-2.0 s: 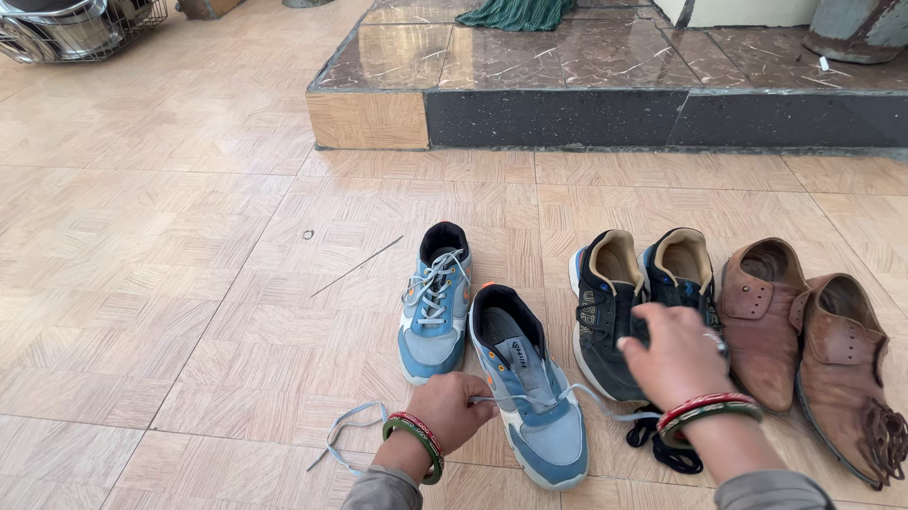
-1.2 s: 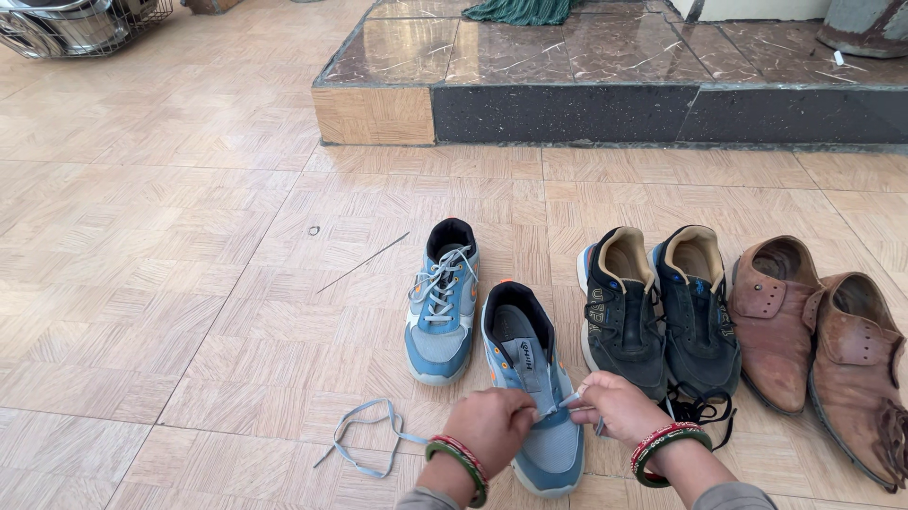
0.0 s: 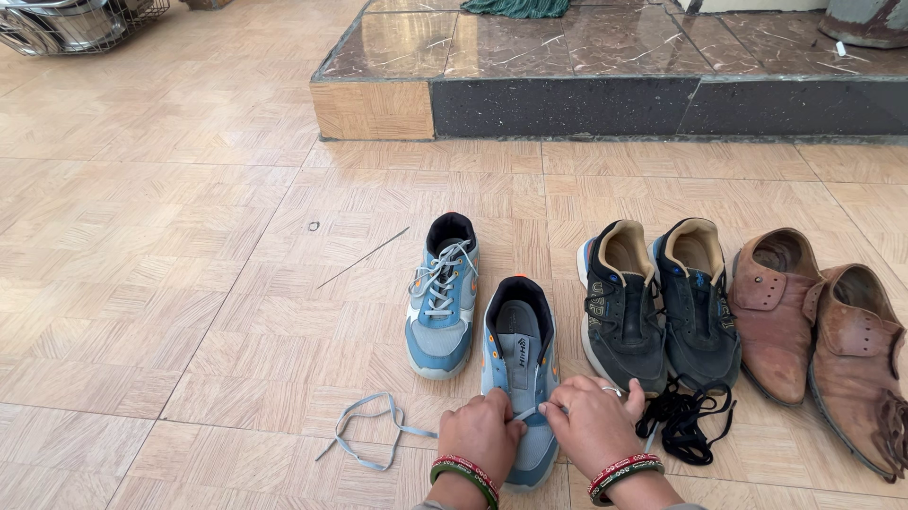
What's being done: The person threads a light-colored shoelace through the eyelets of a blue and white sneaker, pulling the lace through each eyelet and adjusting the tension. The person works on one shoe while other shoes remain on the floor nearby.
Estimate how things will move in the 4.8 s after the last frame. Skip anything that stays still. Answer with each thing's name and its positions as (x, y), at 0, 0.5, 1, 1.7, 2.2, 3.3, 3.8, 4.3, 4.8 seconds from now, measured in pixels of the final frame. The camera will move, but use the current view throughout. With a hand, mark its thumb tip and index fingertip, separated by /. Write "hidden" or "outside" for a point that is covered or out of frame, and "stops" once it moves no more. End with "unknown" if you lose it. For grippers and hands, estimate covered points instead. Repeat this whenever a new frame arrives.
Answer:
left hand: (522, 427)/(504, 420) (510, 435)/(508, 425) (466, 424)/(478, 414) (515, 429)/(497, 420) (501, 421)/(486, 429) (458, 438)/(458, 436) (510, 413)/(492, 430) (523, 438)/(507, 451) (496, 430)/(498, 436)
right hand: (545, 407)/(550, 413) (558, 398)/(565, 412) (572, 394)/(577, 404) (569, 398)/(567, 397) (559, 412)/(563, 421) (598, 392)/(594, 394) (558, 403)/(564, 408) (561, 414)/(573, 427) (563, 413)/(579, 427)

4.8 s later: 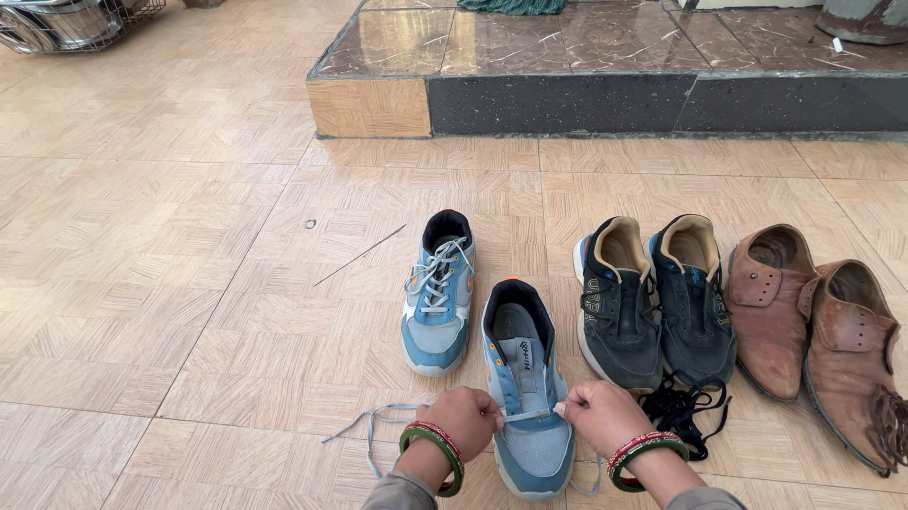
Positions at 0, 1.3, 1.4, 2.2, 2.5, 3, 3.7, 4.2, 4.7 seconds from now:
light gray shoelace: (528, 415) (520, 420) (520, 418) (601, 393) (606, 384) (601, 357) (581, 420) (564, 426) (520, 381)
left hand: (492, 424)/(493, 429) (384, 308)/(382, 323) (399, 302)/(395, 318) (589, 429)/(577, 427) (609, 411)/(591, 418) (534, 362)/(524, 338) (479, 354)/(470, 358) (528, 305)/(527, 313) (463, 313)/(474, 311)
right hand: (558, 407)/(574, 420) (611, 290)/(628, 322) (618, 281)/(630, 310) (839, 181)/(813, 266) (865, 157)/(804, 202) outside/(870, 147) outside/(892, 97) (589, 305)/(604, 299) (532, 380)/(540, 393)

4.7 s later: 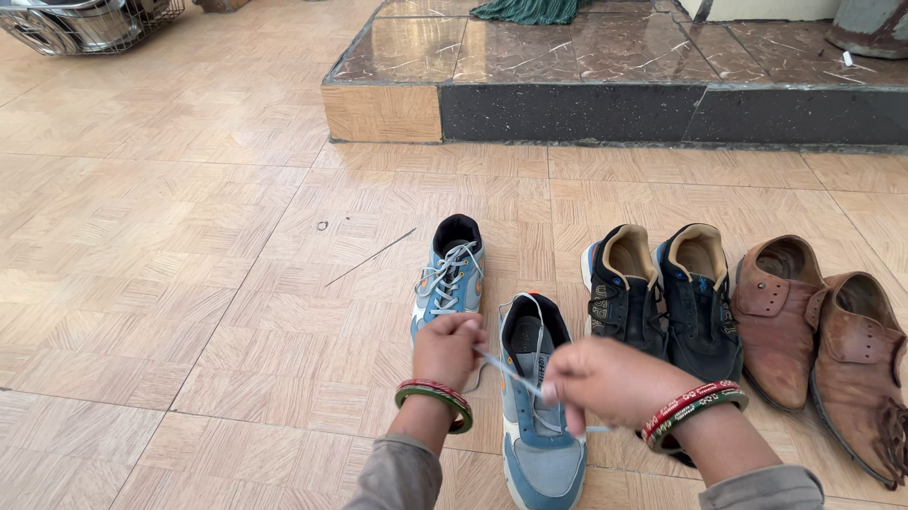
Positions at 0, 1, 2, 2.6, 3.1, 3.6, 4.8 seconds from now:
light gray shoelace: (528, 385) (523, 404) (523, 403) (521, 406) (517, 388) (515, 383) (529, 383)
left hand: (472, 318)/(482, 316) (513, 413)/(518, 399) (509, 434)/(507, 429) (519, 439)/(514, 439) (516, 436)/(510, 402) (500, 419)/(507, 413) (515, 434)/(517, 415)
right hand: (540, 384)/(547, 398) (544, 425)/(526, 412) (543, 429)/(523, 413) (544, 427)/(520, 413) (541, 427)/(524, 416) (539, 421)/(527, 420) (549, 421)/(539, 412)

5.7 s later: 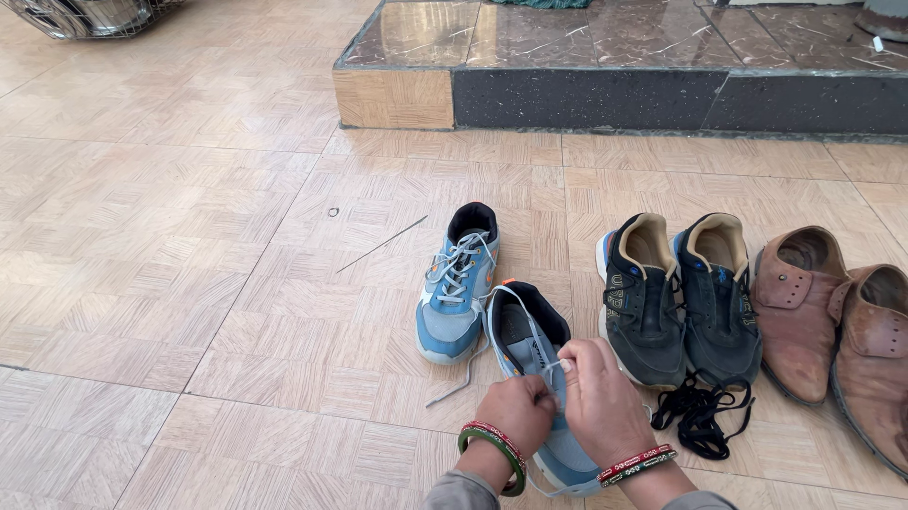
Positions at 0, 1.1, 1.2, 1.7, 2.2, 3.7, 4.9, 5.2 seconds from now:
blue and white sneaker: (545, 387) (518, 371) (521, 371) (531, 373) (530, 372) (532, 374) (526, 400) (535, 399)
light gray shoelace: (548, 368) (513, 311) (519, 302) (529, 327) (531, 330) (536, 316) (529, 351) (536, 351)
left hand: (555, 398)/(551, 399) (449, 242)/(443, 251) (469, 273)/(451, 272) (514, 365)/(516, 367) (520, 369)/(523, 370) (505, 309)/(506, 310) (559, 284)/(555, 309) (560, 285)/(556, 308)
right hand: (570, 365)/(571, 352) (520, 461)/(529, 444) (514, 455)/(524, 444) (509, 471)/(511, 444) (518, 476)/(507, 431) (517, 459)/(513, 435) (524, 361)/(541, 358) (532, 350)/(549, 349)

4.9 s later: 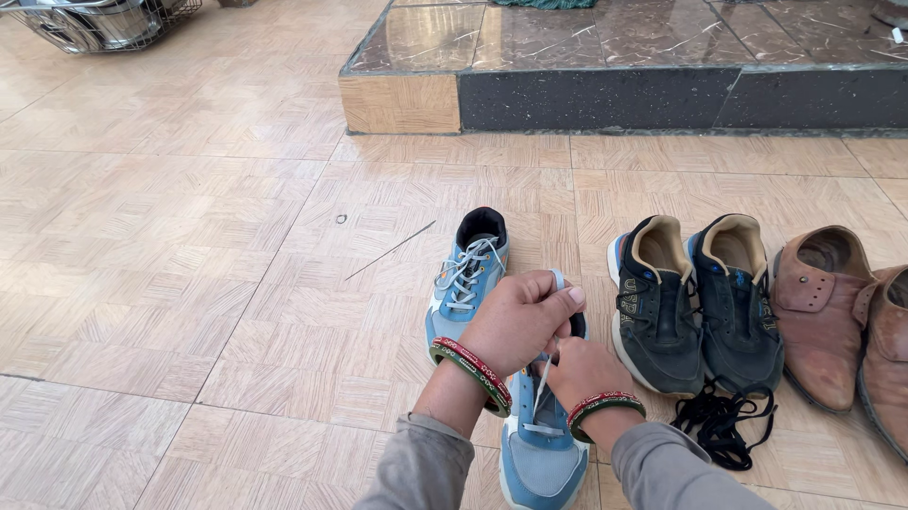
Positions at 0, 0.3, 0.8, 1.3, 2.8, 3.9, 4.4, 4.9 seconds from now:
blue and white sneaker: (545, 411) (554, 410) (571, 402) (571, 402) (571, 402) (571, 402) (571, 402) (592, 417)
light gray shoelace: (548, 361) (554, 360) (562, 339) (633, 290) (626, 219) (612, 234) (556, 228) (573, 261)
left hand: (577, 292)/(573, 317) (579, 293)/(574, 317) (580, 279)/(559, 307) (627, 213)/(626, 236) (656, 5)/outside outside outside (544, 92)/(543, 82)
right hand: (540, 369)/(558, 366) (549, 358)/(566, 356) (592, 338)/(595, 341) (688, 193)/(669, 158) (658, 37)/(659, 43) (634, 150)/(582, 152) (585, 422)/(577, 405) (582, 448)/(582, 439)

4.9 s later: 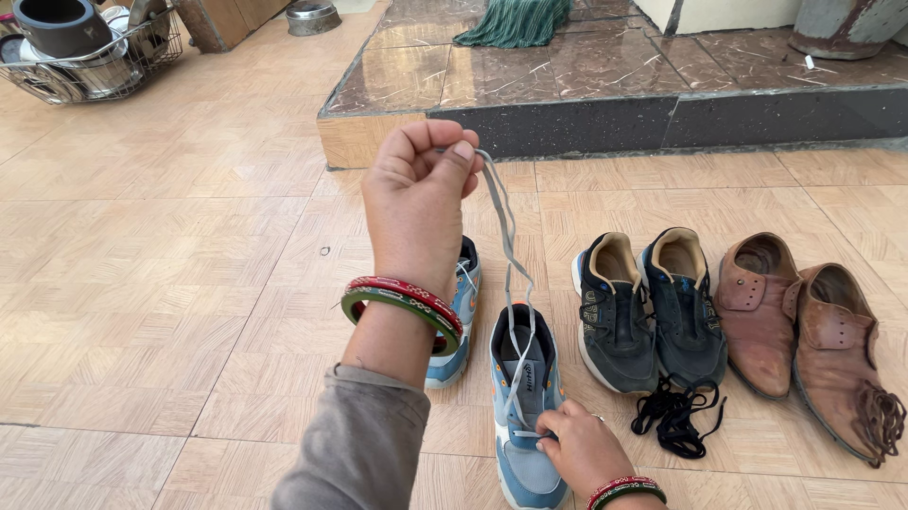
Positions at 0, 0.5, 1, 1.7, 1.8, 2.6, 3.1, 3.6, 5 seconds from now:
light gray shoelace: (514, 276) (521, 281) (526, 291) (527, 294) (526, 319) (510, 344) (512, 342) (508, 342) (532, 344)
left hand: (464, 142)/(463, 135) (491, 154)/(489, 146) (500, 169)/(498, 163) (498, 186)/(496, 177) (493, 237)/(472, 216) (504, 388)/(480, 377) (535, 403)/(520, 411) (527, 424)/(522, 421) (564, 401)/(562, 417)
right hand: (541, 447)/(541, 438) (537, 440)/(545, 436) (511, 445)/(525, 444) (530, 447)/(539, 449) (525, 445)/(534, 444) (521, 451)/(532, 445) (562, 437)/(548, 418) (532, 459)/(548, 402) (559, 319)/(558, 334)

